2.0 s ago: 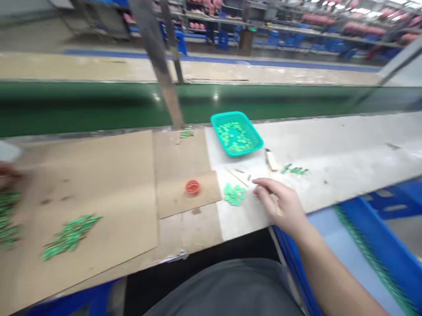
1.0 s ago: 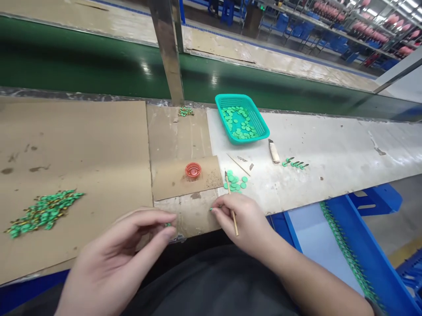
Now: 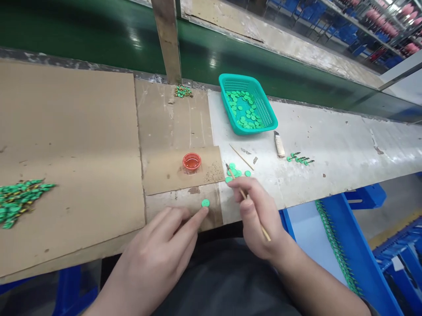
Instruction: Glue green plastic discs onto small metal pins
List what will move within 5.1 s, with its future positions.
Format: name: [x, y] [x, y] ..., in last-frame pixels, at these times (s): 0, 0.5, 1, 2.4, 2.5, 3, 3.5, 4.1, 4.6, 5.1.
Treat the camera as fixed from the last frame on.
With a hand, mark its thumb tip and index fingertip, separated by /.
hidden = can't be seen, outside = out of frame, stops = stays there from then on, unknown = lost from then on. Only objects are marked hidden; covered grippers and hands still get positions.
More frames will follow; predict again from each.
wooden glue applicator stick with metal tip: [248, 202] [234, 158] [218, 158] [243, 238] [244, 239] [244, 235] [245, 227] [244, 225] [252, 181] [220, 148]
right hand: [234, 199]/[224, 189] [209, 162]/[201, 170] [198, 160]/[192, 169] [221, 226]/[214, 220] [218, 228]/[213, 224] [215, 225]/[212, 223] [219, 220]/[212, 215] [218, 219]/[212, 214] [224, 178]/[218, 178] [195, 154]/[194, 163]

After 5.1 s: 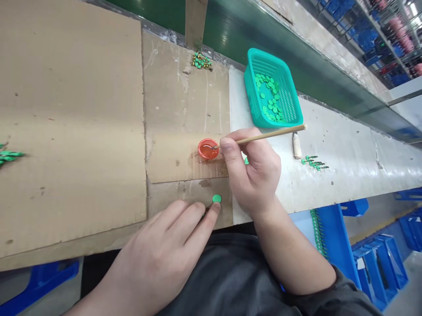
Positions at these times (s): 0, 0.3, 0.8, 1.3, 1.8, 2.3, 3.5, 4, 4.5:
wooden glue applicator stick with metal tip: [260, 137] [268, 140] [278, 140] [306, 232] [281, 238] [277, 236] [240, 216] [241, 212] [244, 209]
small metal pin with green beads: hidden hidden hidden hidden hidden hidden hidden [197, 213] [212, 202]
right hand: [225, 140]/[220, 151] [231, 142]/[224, 151] [246, 146]/[240, 156] [255, 210]/[245, 199] [241, 221]/[233, 217] [238, 219]/[231, 215] [229, 207]/[224, 221] [229, 208]/[228, 215] [235, 205]/[233, 212]

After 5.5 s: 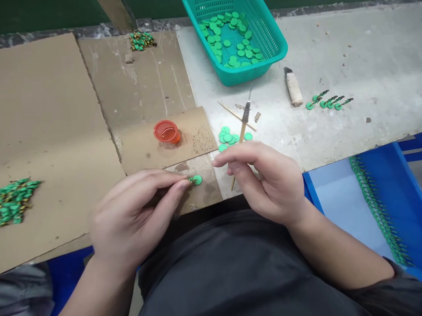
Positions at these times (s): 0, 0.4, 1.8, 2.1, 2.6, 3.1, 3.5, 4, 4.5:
wooden glue applicator stick with metal tip: [242, 137] [244, 136] [192, 131] [190, 135] [172, 148] [204, 149] [195, 155] [214, 147] [271, 161]
green plastic disc: [197, 180] [197, 179] hidden hidden hidden hidden hidden [205, 181] [200, 197]
small metal pin with green beads: [191, 180] [193, 180] [198, 180] [197, 180] [199, 181] [201, 181] [200, 180] [200, 179] [191, 194]
left hand: [186, 181]/[187, 185] [186, 177]/[186, 183] [191, 184]/[197, 187] [191, 185]/[196, 187] [187, 186]/[195, 187] [194, 182]/[197, 184] [193, 183]/[195, 186] [194, 182]/[197, 185] [183, 185]/[180, 190]
right hand: [231, 166]/[217, 161] [230, 160]/[235, 143] [201, 167]/[203, 176] [205, 168]/[203, 177] [202, 173]/[186, 177] [211, 172]/[202, 177] [205, 179]/[195, 180] [212, 167]/[210, 176] [244, 178]/[243, 181]

